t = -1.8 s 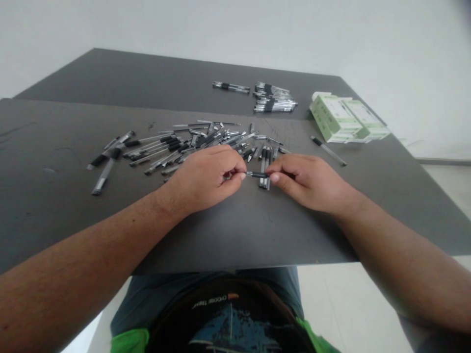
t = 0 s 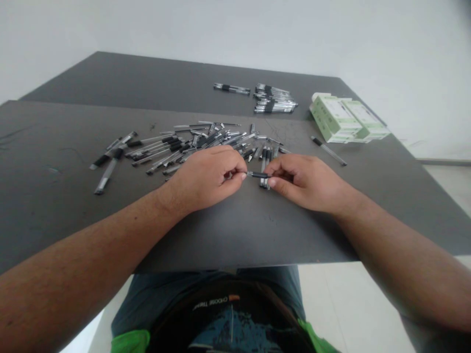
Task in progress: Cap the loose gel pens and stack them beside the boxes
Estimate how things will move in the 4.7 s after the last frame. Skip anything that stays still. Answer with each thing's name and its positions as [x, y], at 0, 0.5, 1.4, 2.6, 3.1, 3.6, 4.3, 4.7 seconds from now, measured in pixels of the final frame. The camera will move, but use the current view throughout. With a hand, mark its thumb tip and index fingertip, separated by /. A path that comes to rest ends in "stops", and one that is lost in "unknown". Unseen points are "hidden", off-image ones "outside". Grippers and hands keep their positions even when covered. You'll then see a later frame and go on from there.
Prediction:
gel pen with black grip: [261, 176] [262, 177] [261, 176] [262, 179] [265, 174] [271, 163] [270, 168] [269, 169]
silver pen tip cone: hidden hidden hidden hidden hidden hidden [234, 155] [242, 161]
left hand: [239, 174]/[240, 177] [239, 175]/[241, 178] [239, 175]/[240, 178] [240, 175]/[241, 179] [237, 175]/[243, 171] [224, 177]/[229, 174] [235, 158]/[232, 157] [242, 166]/[240, 162]
right hand: [267, 181]/[268, 180] [267, 178]/[269, 183] [267, 179]/[268, 182] [267, 183]/[269, 184] [270, 178]/[270, 181] [277, 168]/[278, 171] [275, 172]/[277, 175] [274, 174]/[275, 177]

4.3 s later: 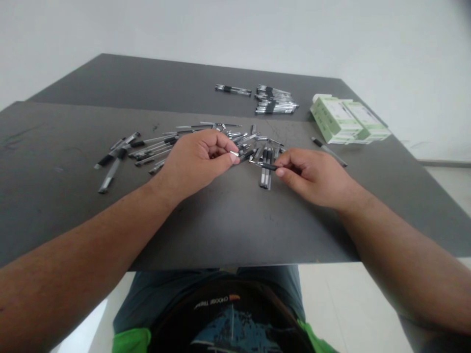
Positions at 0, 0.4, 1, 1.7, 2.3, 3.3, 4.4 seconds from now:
gel pen with black grip: [271, 168] [269, 169] [267, 173] stops
silver pen tip cone: [235, 155] [243, 161] [249, 169] stops
left hand: [236, 158]/[233, 157] [243, 166]/[241, 162] [245, 172]/[246, 168] [247, 174]/[247, 172] [247, 174]/[248, 173] [247, 174]/[248, 174] [245, 171]/[246, 172]
right hand: [275, 172]/[277, 175] [275, 174]/[275, 177] [273, 177]/[272, 178] [270, 178]/[271, 177] [270, 177]/[271, 181] [269, 179]/[271, 182] [270, 178]/[270, 178]

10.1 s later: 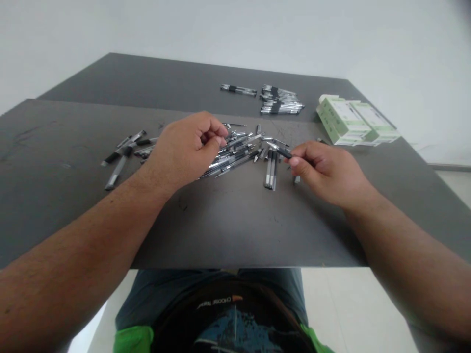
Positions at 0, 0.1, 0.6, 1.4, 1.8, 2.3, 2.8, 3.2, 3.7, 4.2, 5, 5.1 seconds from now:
gel pen with black grip: [288, 155] [288, 155] [291, 153] [289, 154] [288, 155] [288, 176] [284, 191] [297, 199] [289, 201] [293, 202] [287, 200] [286, 200]
clear pen cap with black clip: hidden hidden hidden hidden hidden [254, 178] [260, 193] [270, 197] stops
left hand: [218, 140]/[224, 140] [218, 143]/[223, 143] [199, 129]/[203, 127] [193, 149]/[197, 148] [195, 151]/[200, 150] [243, 179]/[255, 172] [257, 195]/[261, 193] [266, 205]/[273, 199] [267, 210]/[267, 206] [264, 206]/[268, 205] [263, 209]/[263, 202] [263, 208]/[260, 204]
right hand: [285, 159]/[288, 165] [284, 159]/[288, 165] [286, 158]/[291, 164] [289, 160]/[290, 164] [288, 160]/[290, 165] [271, 183]/[275, 182] [269, 196]/[278, 201] [279, 199]/[286, 207] [274, 203]/[282, 209] [276, 204]/[284, 211] [275, 201]/[280, 207] [275, 200]/[279, 208]

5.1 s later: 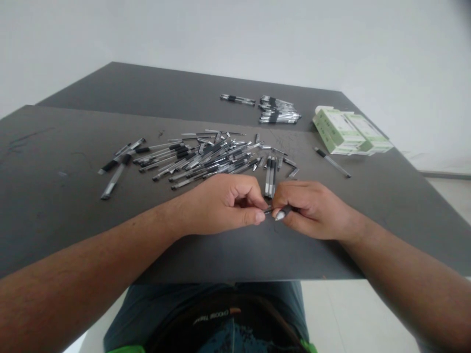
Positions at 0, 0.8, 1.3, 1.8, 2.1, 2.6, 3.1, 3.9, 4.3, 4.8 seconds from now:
gel pen with black grip: [286, 211] [275, 219] [273, 220] [274, 220] [273, 221] [279, 213] [293, 207] [294, 207] [293, 208] [287, 211]
clear pen cap with black clip: [268, 209] [252, 204] [251, 205] [250, 204] [250, 205] [260, 207] [266, 204] [268, 204] [268, 205] [266, 209]
left hand: [263, 219]/[260, 214] [263, 213]/[255, 211] [260, 213]/[257, 214] [258, 214]/[257, 214] [259, 215]/[257, 215] [266, 219]/[261, 211] [267, 206]/[269, 203] [261, 204]/[258, 210] [261, 206]/[253, 216] [264, 219]/[250, 219]
right hand: [275, 211]/[279, 218] [265, 214]/[267, 219] [268, 214]/[269, 222] [265, 215]/[268, 221] [267, 214]/[270, 223] [275, 209]/[274, 218] [279, 207]/[286, 217] [280, 205]/[289, 216] [281, 207]/[290, 219] [277, 210]/[282, 219]

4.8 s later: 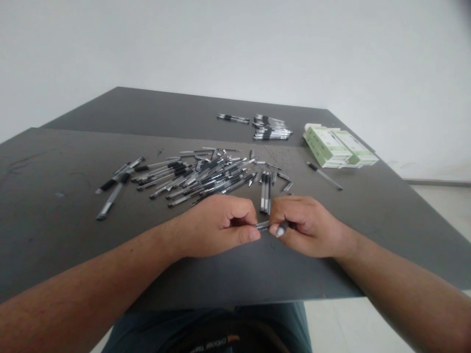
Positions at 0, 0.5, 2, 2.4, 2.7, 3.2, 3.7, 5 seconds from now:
gel pen with black grip: [283, 227] [275, 231] [293, 206] [290, 211] [280, 222] [280, 190] [276, 192] [275, 197]
clear pen cap with black clip: [262, 226] [255, 221] [266, 213] [264, 216] [257, 219] [249, 189] [248, 190] [255, 196]
left hand: [260, 236]/[247, 237] [254, 228]/[258, 232] [258, 219]/[262, 222] [254, 213]/[254, 223] [257, 223]/[257, 223] [240, 193]/[247, 188] [241, 195]/[244, 188] [244, 198]/[252, 192]
right hand: [274, 226]/[279, 236] [269, 227]/[269, 237] [273, 216]/[278, 225] [270, 218]/[277, 226] [266, 222]/[272, 229] [283, 192]/[281, 196] [281, 195]/[279, 197] [280, 199]/[278, 202]

